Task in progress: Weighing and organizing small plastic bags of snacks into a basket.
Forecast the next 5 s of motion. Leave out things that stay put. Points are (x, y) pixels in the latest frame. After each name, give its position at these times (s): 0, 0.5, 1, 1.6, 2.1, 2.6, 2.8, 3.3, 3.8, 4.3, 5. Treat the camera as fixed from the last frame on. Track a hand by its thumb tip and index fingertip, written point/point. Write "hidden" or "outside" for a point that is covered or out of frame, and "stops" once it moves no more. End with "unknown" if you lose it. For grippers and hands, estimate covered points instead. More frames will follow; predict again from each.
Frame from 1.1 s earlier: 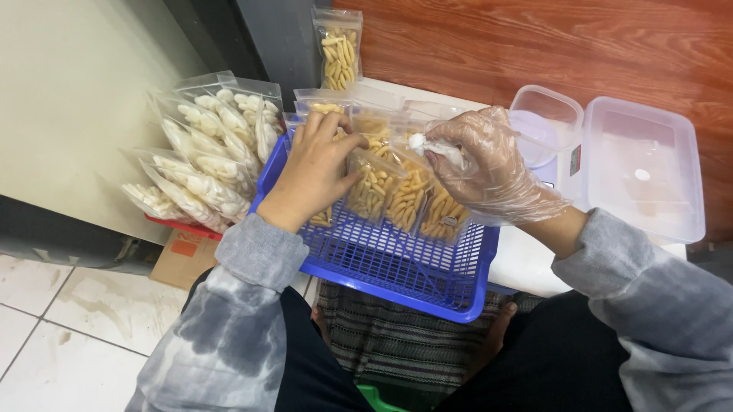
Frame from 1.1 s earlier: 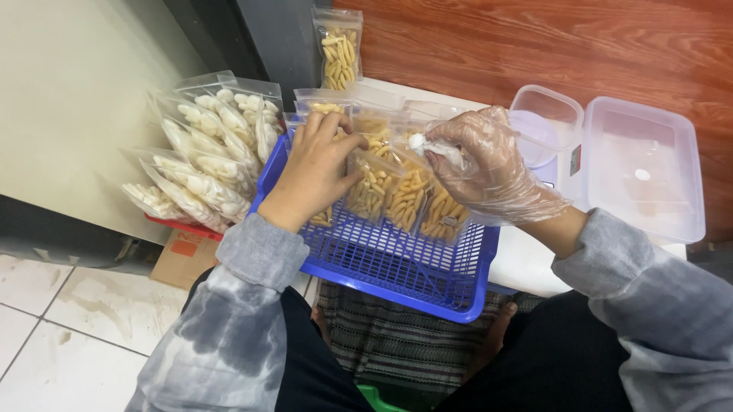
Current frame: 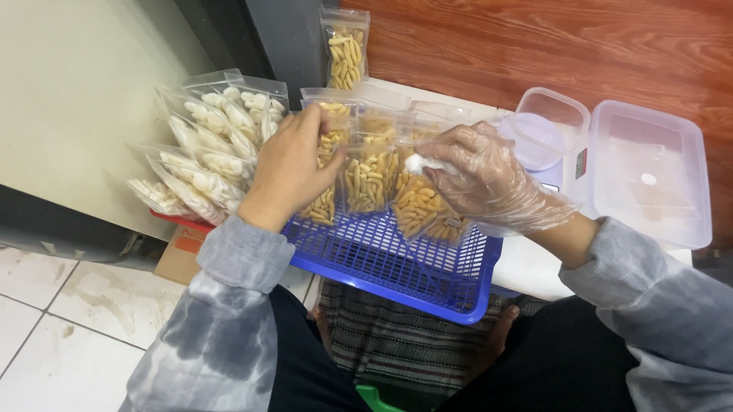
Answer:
clear bag of yellow snack sticks: (345, 57) (345, 57) (345, 57) (345, 57) (345, 57) (338, 48) (338, 49) (340, 52) (336, 62) (337, 74) (333, 69)
crumpled white tissue: (424, 166) (401, 265) (395, 264) (388, 264) (392, 133) hidden hidden hidden hidden hidden (349, 26)
left hand: (345, 153)/(325, 137) (342, 237)/(314, 234) (349, 227)/(324, 225) (357, 233)/(328, 230) (377, 238)/(358, 227) (386, 234)/(371, 219) (383, 244)/(366, 236) stops
right hand: (426, 161)/(418, 152) (420, 264)/(418, 261) (414, 257)/(420, 248) (401, 269)/(389, 253) (410, 130)/(379, 122) (345, 24)/outside (342, 12)/outside (355, 4)/(354, 4) (341, 11)/(348, 4) (344, 59)/(368, 49) (360, 60)/(374, 48)

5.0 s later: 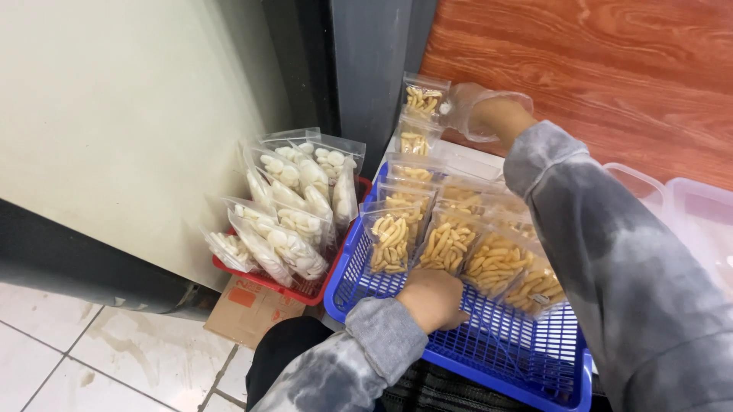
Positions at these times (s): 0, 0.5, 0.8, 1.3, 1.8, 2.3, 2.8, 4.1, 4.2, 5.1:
clear bag of yellow snack sticks: (415, 141) (536, 72) (682, 148) (676, 196) (650, 219) (650, 219) (650, 207) (521, 259) (518, 251) (508, 261)
crumpled white tissue: (444, 109) (683, 37) outside outside outside (702, 221) (683, 221) (528, 229) (536, 207) (522, 234)
left hand: (462, 318)/(438, 308) (455, 320)/(432, 304) (458, 325)/(437, 311) (466, 327)/(449, 306) (469, 326)/(453, 303) (469, 327)/(450, 309) (472, 325)/(451, 307) (524, 295)/(514, 231) (516, 299)/(509, 235) (509, 295)/(506, 214)
right hand: (453, 139)/(462, 128) (645, 32)/(678, 16) outside outside outside/(717, 202) (683, 221)/(683, 215) (688, 213)/(674, 217) (545, 238)/(531, 222) (543, 214)/(539, 199) (502, 237)/(511, 226)

